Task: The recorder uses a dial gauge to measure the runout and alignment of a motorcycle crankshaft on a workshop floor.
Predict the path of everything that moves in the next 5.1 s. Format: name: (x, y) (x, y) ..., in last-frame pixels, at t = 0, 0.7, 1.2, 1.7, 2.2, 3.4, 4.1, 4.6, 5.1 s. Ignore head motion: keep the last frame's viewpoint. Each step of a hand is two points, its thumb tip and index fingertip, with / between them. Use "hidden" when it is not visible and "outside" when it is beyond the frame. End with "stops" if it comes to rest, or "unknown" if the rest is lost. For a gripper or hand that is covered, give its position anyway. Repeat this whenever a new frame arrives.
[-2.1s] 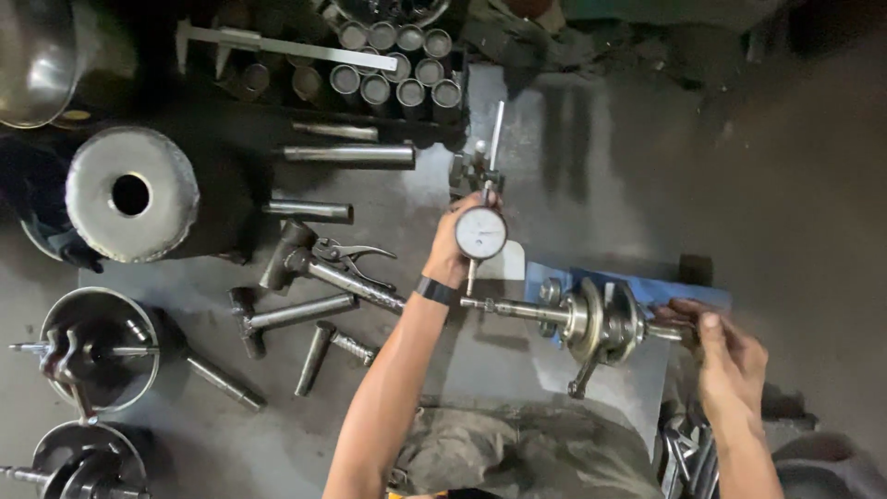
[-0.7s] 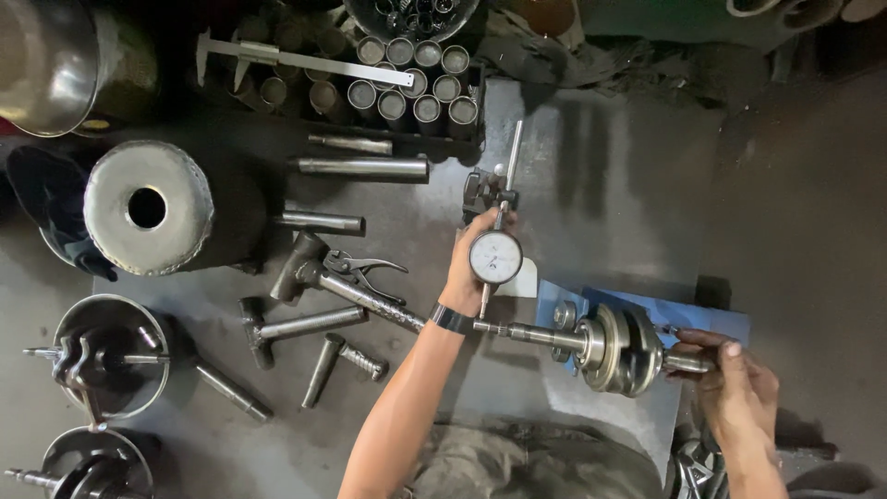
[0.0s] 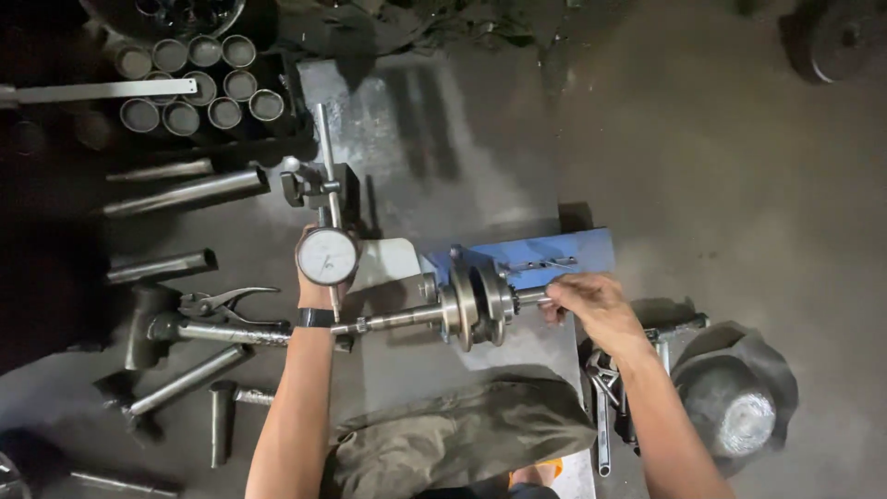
steel crankshaft with connecting rod: (475, 301) (500, 305) (513, 309) (515, 308) (523, 310) (518, 316) (508, 314) (505, 309) (495, 313)
dial gauge on magnetic stand: (327, 255) (352, 255) (352, 257) (356, 255) (355, 257) (338, 260) stops
left hand: (311, 230)/(326, 229) (330, 224)/(302, 158) (331, 221)/(305, 158) (333, 219)/(309, 158) (329, 221)/(310, 158) (335, 249)/(287, 192) (416, 346)/(403, 284) (387, 316)/(377, 275) (451, 361)/(419, 291)
right hand: (552, 292)/(548, 303) (574, 293)/(561, 263) (588, 274)/(570, 289) (593, 276)/(572, 297) (583, 300)/(581, 291) (594, 293)/(575, 289) (581, 299)/(576, 282) (589, 282)/(568, 289) (578, 309)/(576, 291)

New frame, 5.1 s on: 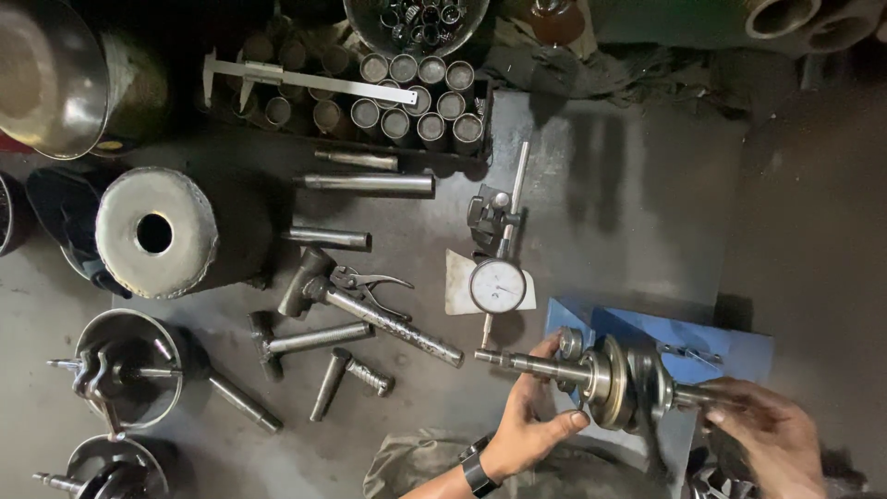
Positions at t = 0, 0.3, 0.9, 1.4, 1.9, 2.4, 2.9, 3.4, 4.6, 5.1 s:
steel crankshaft with connecting rod: (624, 384) (627, 385) (626, 383) (625, 384) (624, 383) (628, 386) (627, 384) (624, 380) outside (664, 432)
left hand: (584, 423)/(557, 336) (583, 419)/(559, 337) (582, 420)/(560, 340) (582, 421)/(559, 337) (580, 420)/(560, 340) (581, 420)/(560, 340) (579, 420)/(560, 342) (575, 421)/(553, 344) (639, 390)/(724, 423) (570, 415)/(584, 395)
right hand: (715, 411)/(715, 389) (741, 394)/(705, 391) (717, 408)/(704, 377) (709, 410)/(707, 382) (708, 414)/(707, 389) (725, 393)/(701, 395) (734, 394)/(706, 394) (699, 421)/(711, 371) outside (743, 498)/(746, 450)

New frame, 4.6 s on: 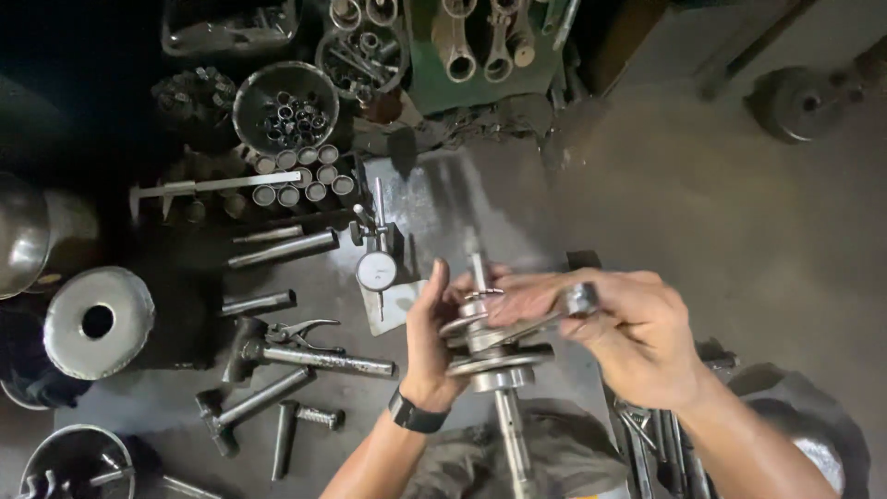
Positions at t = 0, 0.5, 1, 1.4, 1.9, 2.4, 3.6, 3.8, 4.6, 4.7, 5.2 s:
steel crankshaft with connecting rod: (492, 347) (503, 320) (492, 318) (487, 314) (487, 318) (487, 318) (505, 322) (503, 323) (503, 323) (503, 323) (492, 314)
left hand: (437, 270)/(499, 277) (440, 333)/(447, 318) (448, 336)/(451, 324) (444, 333)/(450, 328) (442, 332)/(448, 323) (468, 339)/(443, 309) (473, 337)/(451, 309) stops
right hand: (546, 342)/(521, 331) (560, 341)/(557, 314) (544, 319)/(537, 301) (537, 315)/(529, 297) (577, 292)/(576, 309) (574, 307)/(570, 306) (600, 307)/(595, 310) (592, 314)/(589, 310) (595, 320)/(590, 308) (594, 324)/(589, 307) (519, 328)/(526, 254)

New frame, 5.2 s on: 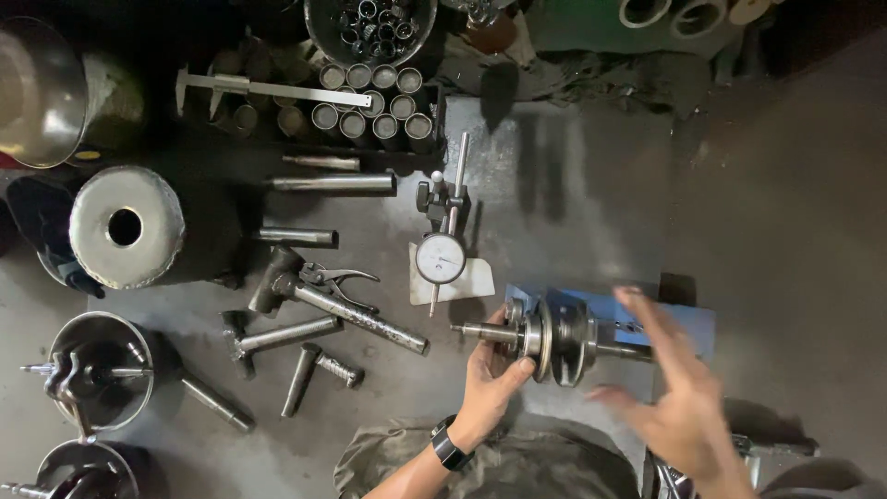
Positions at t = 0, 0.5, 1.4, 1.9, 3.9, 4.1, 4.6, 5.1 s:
steel crankshaft with connecting rod: (560, 338) (557, 330) (417, 451) (417, 433) (385, 400) (286, 411) (15, 271) (78, 221)
left hand: (531, 363)/(509, 308) (502, 369)/(487, 323) (296, 483)/(372, 433) outside/(295, 475) (140, 493)/(63, 462) outside outside outside
right hand: (600, 385)/(643, 297) (571, 398)/(572, 383) outside/(359, 455) (470, 424)/(462, 389) (350, 451)/(308, 444) (171, 444)/(157, 429) outside outside/(21, 237)

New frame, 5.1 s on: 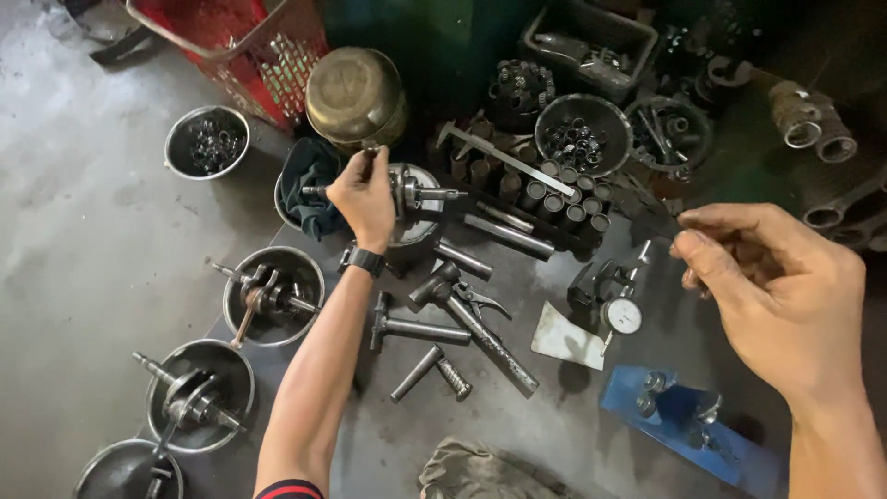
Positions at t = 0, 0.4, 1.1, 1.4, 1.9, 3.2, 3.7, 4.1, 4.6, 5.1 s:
steel crankshaft with connecting rod: (402, 194) (393, 202) (393, 202) (393, 202) (393, 202) (382, 313) (387, 370) (401, 374) (413, 395) (424, 398)
short steel piston pin: (152, 489) (152, 489) (131, 496) (124, 498) hidden (460, 283) (402, 348) (411, 348) (428, 387) (443, 370)
left hand: (379, 148)/(376, 152) (314, 266)/(260, 249) (161, 493)/(142, 486) (147, 491)/(100, 490) (427, 320)/(401, 286) (365, 236)/(371, 244) (381, 327)/(387, 315) (406, 342)/(400, 321) (418, 367)/(421, 363) (433, 385)/(439, 372)
right hand: (687, 236)/(692, 221) (623, 283)/(627, 271) (616, 317)/(616, 308) (552, 350)/(546, 335) (480, 335)/(470, 316) (456, 307)/(481, 290) (386, 379)/(401, 379) (391, 391)/(409, 369) (387, 469)/(380, 352) (410, 428)/(407, 348)

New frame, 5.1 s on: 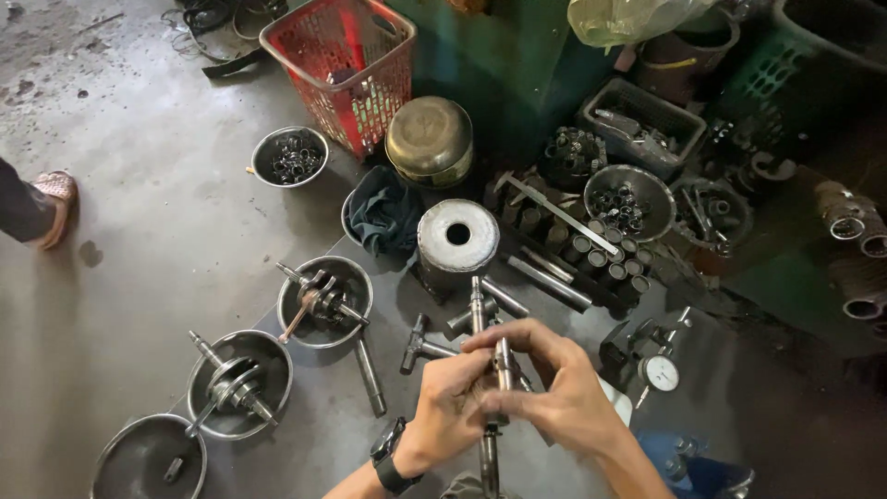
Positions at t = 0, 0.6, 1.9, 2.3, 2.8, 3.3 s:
left hand: (495, 376)/(503, 365) (491, 369)/(496, 356) (491, 380)/(494, 374) (502, 388)/(497, 387) (488, 377)/(498, 364) (486, 381)/(495, 366)
right hand: (484, 399)/(484, 336) (486, 395)/(516, 352) (487, 407)/(500, 323) (491, 409)/(485, 353) (487, 395)/(524, 360) (496, 385)/(515, 374)

